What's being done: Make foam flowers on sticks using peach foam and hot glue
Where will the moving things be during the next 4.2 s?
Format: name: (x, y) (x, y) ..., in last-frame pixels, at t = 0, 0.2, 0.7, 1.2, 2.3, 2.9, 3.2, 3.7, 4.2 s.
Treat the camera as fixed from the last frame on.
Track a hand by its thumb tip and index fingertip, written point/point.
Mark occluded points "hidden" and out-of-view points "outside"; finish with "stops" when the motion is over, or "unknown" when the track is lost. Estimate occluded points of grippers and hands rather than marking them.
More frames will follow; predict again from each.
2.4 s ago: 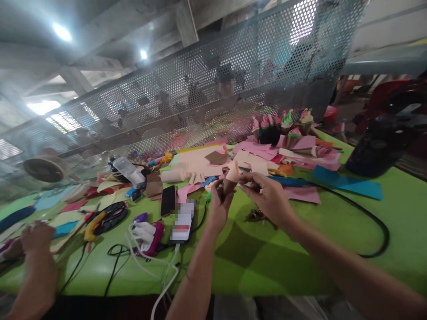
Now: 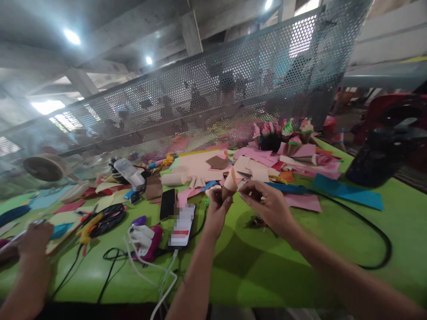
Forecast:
peach foam flower with brown base: (230, 183) (230, 183) (229, 183) (231, 183) (229, 190) (233, 190) stops
left hand: (233, 196)/(223, 195) (232, 196)/(226, 197) (232, 196)/(224, 195) (231, 195)/(225, 194) (231, 196)/(230, 198) stops
right hand: (242, 194)/(241, 195) (244, 192)/(240, 192) (242, 193)/(236, 191) (241, 197)/(234, 195) (241, 198)/(233, 198) (240, 201)/(237, 202) stops

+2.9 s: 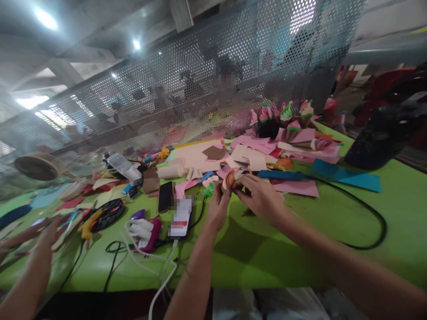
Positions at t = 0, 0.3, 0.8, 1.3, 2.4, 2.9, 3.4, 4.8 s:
peach foam flower with brown base: (229, 180) (230, 180) (229, 183) (230, 181) (229, 181) (231, 182) (230, 182) (236, 188)
left hand: (229, 188)/(228, 186) (227, 187)/(230, 190) (229, 191)/(231, 189) (228, 189)/(228, 189) (227, 190)/(227, 189) (230, 195)/(230, 185) (234, 191)/(227, 188) (234, 193)/(237, 185)
right hand: (237, 190)/(234, 192) (237, 190)/(234, 192) (237, 191)/(233, 193) (238, 189)/(235, 192) (238, 187)/(235, 189) (237, 190)/(234, 191) (236, 189)/(232, 191) (237, 186)/(235, 178)

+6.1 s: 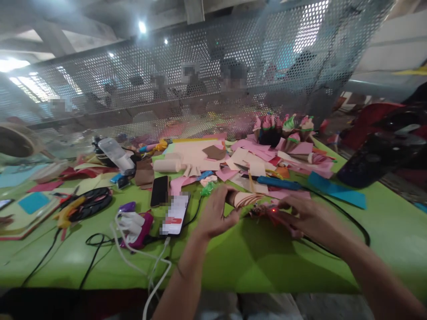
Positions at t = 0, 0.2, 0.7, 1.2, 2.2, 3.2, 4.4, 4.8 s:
peach foam flower with brown base: (242, 199) (247, 203) (251, 205) (255, 209) (257, 213) (258, 215) (259, 214) (257, 211)
pink hot glue gun: (275, 212) (276, 212) (306, 184) (304, 194) (306, 203) (305, 201) (304, 198) (308, 200)
left hand: (239, 210)/(237, 197) (243, 213)/(240, 199) (246, 217)/(245, 203) (250, 219)/(249, 206) (253, 222)/(251, 209) stops

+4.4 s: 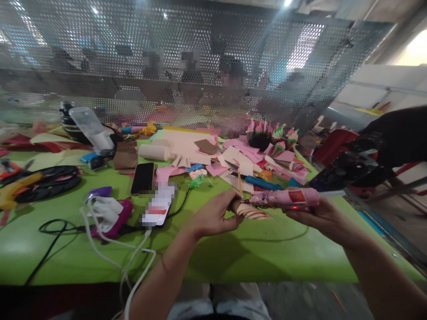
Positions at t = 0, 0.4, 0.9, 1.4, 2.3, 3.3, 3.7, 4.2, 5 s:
peach foam flower with brown base: (248, 211) (246, 207) (247, 207) (247, 207) (245, 205) (245, 206) (245, 206) (245, 203) (229, 183)
pink hot glue gun: (289, 199) (293, 200) (297, 199) (270, 202) (276, 210) (276, 210) (276, 210) (276, 210) hidden
left hand: (243, 218)/(241, 208) (244, 216)/(239, 206) (243, 215)/(239, 207) (240, 218)/(239, 206) (240, 214)/(239, 206) (241, 214)/(238, 211) (241, 214)/(238, 212) (239, 211)/(237, 207) (227, 190)/(232, 184)
right hand: (283, 213)/(274, 207) (287, 212)/(278, 207) (288, 211)/(281, 205) (266, 207)/(274, 217) (257, 205)/(253, 203) (258, 203)/(253, 202) (258, 202)/(253, 202) (255, 203)/(252, 194) (242, 198)/(238, 199)

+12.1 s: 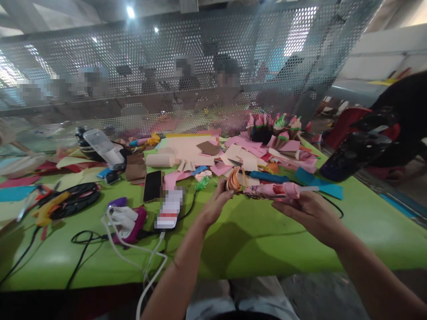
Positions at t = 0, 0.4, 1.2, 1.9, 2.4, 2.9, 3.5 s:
pink hot glue gun: (275, 191) (275, 191) (276, 190) (276, 190) (276, 191) (275, 194) (265, 207)

